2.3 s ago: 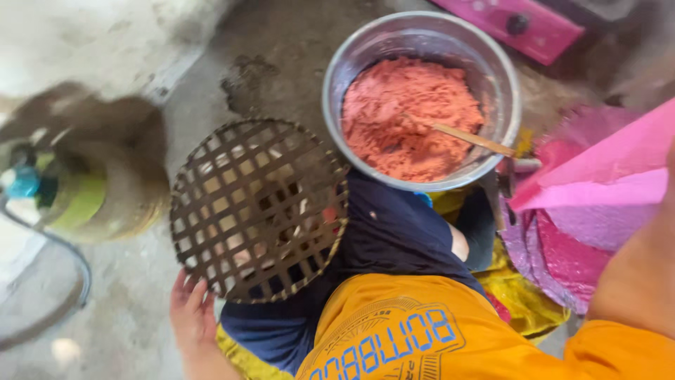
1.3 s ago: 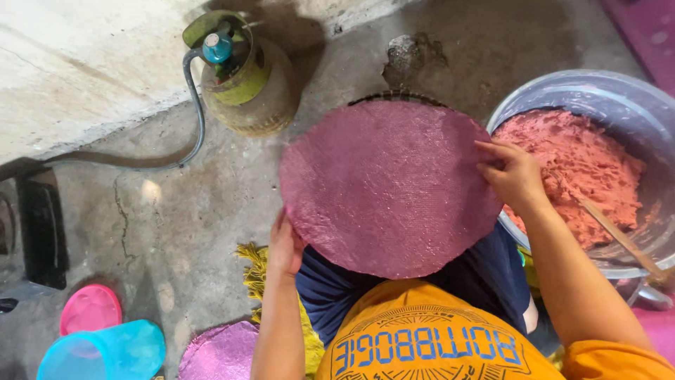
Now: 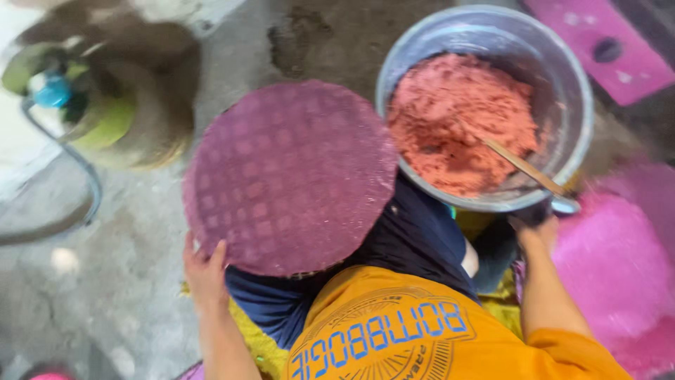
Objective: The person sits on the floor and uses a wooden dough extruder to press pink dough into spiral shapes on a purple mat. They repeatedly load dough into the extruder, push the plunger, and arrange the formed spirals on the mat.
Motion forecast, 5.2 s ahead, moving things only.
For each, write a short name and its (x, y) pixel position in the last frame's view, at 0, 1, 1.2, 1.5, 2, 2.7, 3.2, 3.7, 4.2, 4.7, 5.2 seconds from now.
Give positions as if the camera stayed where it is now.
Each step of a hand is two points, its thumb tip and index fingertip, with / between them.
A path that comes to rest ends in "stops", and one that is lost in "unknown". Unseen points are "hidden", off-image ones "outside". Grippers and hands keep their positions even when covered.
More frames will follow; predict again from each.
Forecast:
wooden extruder plunger: hidden (311, 199) (327, 186) (332, 190) (328, 205) (354, 220) (373, 189) (371, 150) (286, 205) (289, 203) (270, 214)
dark wooden extruder barrel: hidden (300, 230) (318, 217) (320, 213) (295, 226) (296, 239) (326, 205) (335, 165) (274, 231) (262, 228) (231, 241)
left hand: (223, 245)/(191, 231) (85, 202)/(124, 126) (130, 189)/(163, 123) (158, 192)/(183, 136) (127, 208)/(145, 151) (129, 227)/(153, 172) (349, 180)/(362, 176) (335, 228)/(331, 209) (78, 219)/(104, 149) (105, 230)/(125, 173) (56, 259)/(76, 214)
right hand: (507, 216)/(555, 210) (392, 196)/(387, 228) (384, 175)/(403, 221) (382, 182)/(408, 223) (399, 193)/(417, 217) (433, 204)/(426, 206) (437, 201)/(422, 200) (431, 172)/(434, 192) (344, 193)/(375, 229) (326, 192)/(358, 209) (329, 197)/(347, 187)

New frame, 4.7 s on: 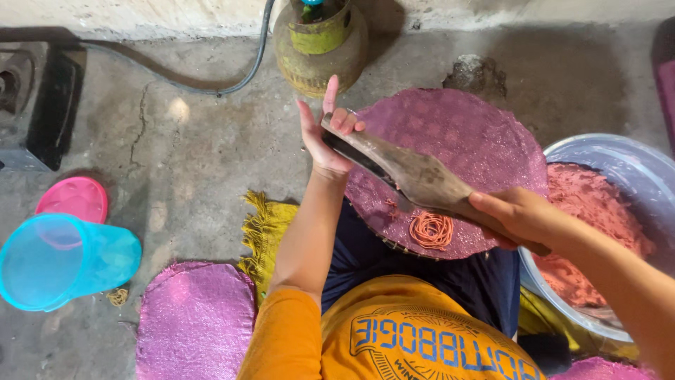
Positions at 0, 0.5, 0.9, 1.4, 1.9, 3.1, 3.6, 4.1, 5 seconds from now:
wooden extruder plunger: (430, 182) (431, 175) (437, 192) (441, 178) (455, 155) outside outside (628, 226) (602, 239)
dark wooden extruder barrel: (392, 185) (382, 173) (383, 187) (394, 165) (414, 138) (599, 218) (573, 216) (531, 159) (558, 213)
wooden spatula: (624, 308) (624, 308) (624, 308) (624, 308) (624, 308) (624, 308) (624, 308) (593, 278) (584, 236)
left hand: (290, 102)/(330, 76) (271, 93)/(316, 73) (274, 103)/(320, 94) (414, 164)/(423, 164) (391, 184)/(393, 175) (560, 220)/(558, 208) (575, 225)/(604, 199) (567, 194)/(581, 172) (568, 225)/(581, 189)
right hand: (466, 194)/(473, 227) (479, 196)/(484, 203) (480, 214)/(482, 223) (483, 206)/(485, 222) (496, 191)/(486, 206) (649, 220)/(671, 217) outside (589, 298)/(594, 285) (556, 231)/(561, 240)

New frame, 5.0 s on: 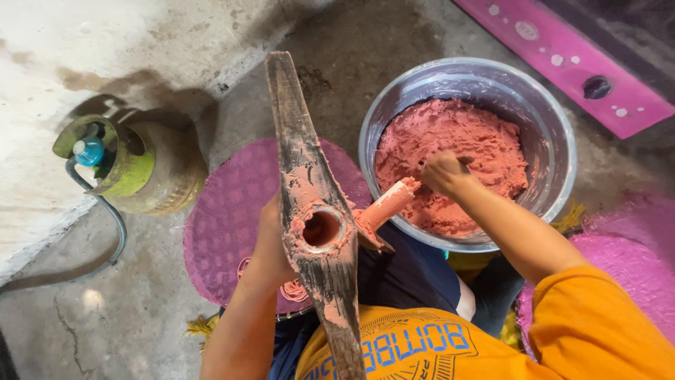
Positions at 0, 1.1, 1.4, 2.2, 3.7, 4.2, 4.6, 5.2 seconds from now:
wooden extruder plunger: (371, 220) (367, 203) (377, 210) (396, 223) (401, 214) (394, 219) (406, 223) (433, 202)
dark wooden extruder barrel: (321, 228) (325, 171) (406, 161) (393, 153) (407, 155) (389, 150) (413, 165) (386, 140)
wooden spatula: (448, 161) (505, 180) (565, 132) (595, 91) (586, 60) (573, 50) (599, 41) (466, 135)
left hand: (337, 230)/(324, 193) (347, 175)/(334, 153) (415, 160)/(420, 123) (387, 142)/(381, 121) (404, 147)/(399, 125) (393, 142)/(383, 123) (412, 151)/(404, 128) (400, 131)/(395, 113)
right hand: (436, 167)/(444, 172) (506, 184)/(509, 171) (587, 147)/(550, 126) (490, 125)/(484, 105) (538, 105)/(550, 63) (566, 90)/(570, 59) (487, 118)/(505, 89) (488, 147)/(486, 138)

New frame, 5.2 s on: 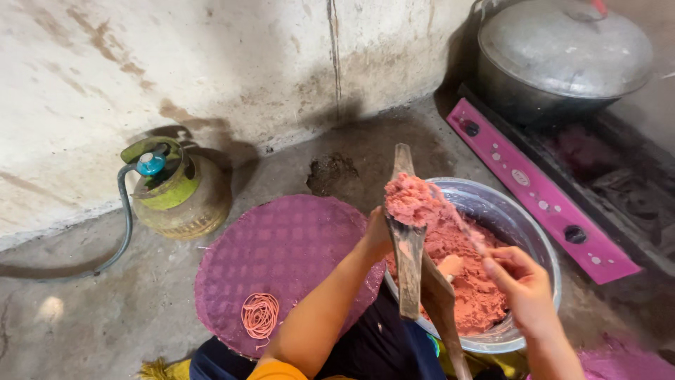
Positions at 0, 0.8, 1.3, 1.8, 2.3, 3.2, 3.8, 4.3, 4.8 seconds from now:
wooden extruder plunger: (438, 296) (418, 302) (430, 308) (406, 293) (395, 272) (212, 251) (217, 241) (224, 233) (233, 247)
dark wooden extruder barrel: (406, 230) (421, 246) (421, 250) (324, 202) (174, 331) (197, 301) (204, 261) (203, 266) (212, 271)
wooden spatula: (475, 243) (504, 272) (499, 273) hidden hidden hidden hidden (437, 316) (437, 316)
left hand: (419, 226)/(418, 211) (422, 236)/(418, 220) (423, 241)/(418, 224) (358, 231)/(361, 210) (188, 348)/(215, 296) (207, 325)/(204, 271) (223, 282)/(211, 242) (91, 225)/(100, 189) (86, 231)/(105, 228)
right hand: (492, 257)/(491, 249) (481, 264)/(495, 254) (481, 264)/(496, 256) (467, 297)/(448, 272) (439, 286)/(398, 290) (255, 323)/(215, 258) (263, 311)/(241, 243) (288, 243)/(282, 268) (285, 256)/(297, 270)

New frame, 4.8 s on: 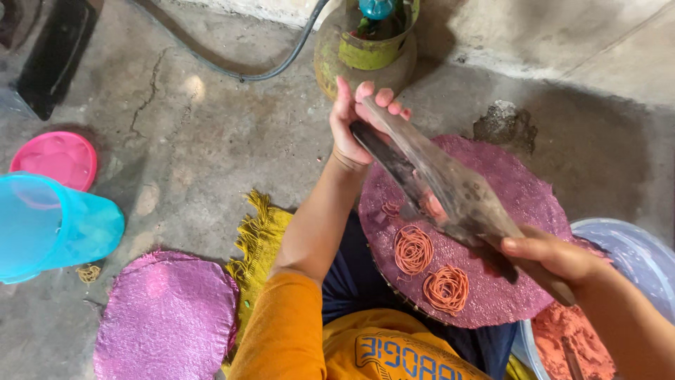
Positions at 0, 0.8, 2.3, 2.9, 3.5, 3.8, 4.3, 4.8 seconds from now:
wooden extruder plunger: (464, 195) (457, 203) (513, 209) (501, 215) (502, 222) (527, 240) (509, 252) (496, 240)
dark wooden extruder barrel: (424, 201) (404, 194) (466, 193) (465, 216) (459, 213) (473, 213) (456, 222) (450, 212)
left hand: (333, 75)/(363, 90) (293, 60)/(330, 89) (387, 189)/(387, 150) (394, 70)/(448, 57) (383, 64)/(439, 51) (393, 75)/(447, 67) (381, 90)/(438, 85) (471, 210)/(470, 208)
right hand: (508, 241)/(477, 242) (507, 269)/(480, 236) (538, 282)/(512, 255) (528, 254)/(497, 268) (535, 273)/(508, 263) (547, 289)/(534, 269) (536, 303)/(514, 276) (532, 300)/(517, 271)

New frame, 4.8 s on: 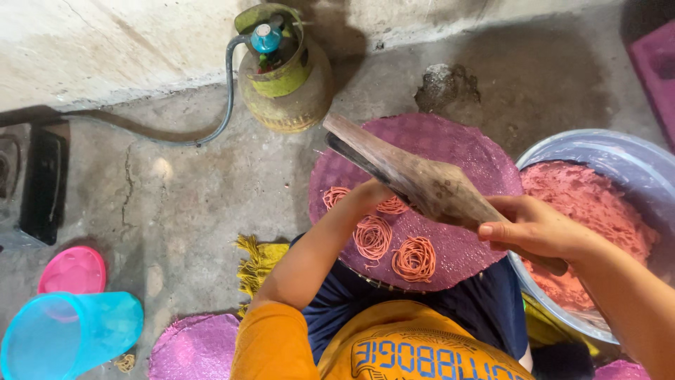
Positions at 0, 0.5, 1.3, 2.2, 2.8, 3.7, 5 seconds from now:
wooden extruder plunger: (438, 190) (468, 160) (463, 199) (468, 203) (490, 223) (525, 216) (552, 254)
dark wooden extruder barrel: (388, 182) (433, 157) (437, 209) (410, 191) (445, 215) (486, 207) (477, 221)
left hand: (419, 172)/(423, 171) (405, 179)/(397, 169) (337, 106)/(375, 87) (305, 95)/(347, 75) (449, 180)/(459, 195) (415, 131)/(439, 122) (390, 114)/(445, 112)
right hand: (481, 231)/(473, 210) (509, 210)/(496, 201) (504, 221)/(506, 254) (507, 234)/(505, 236) (530, 260)/(520, 265) (568, 262)/(543, 272) (595, 295)/(587, 292)

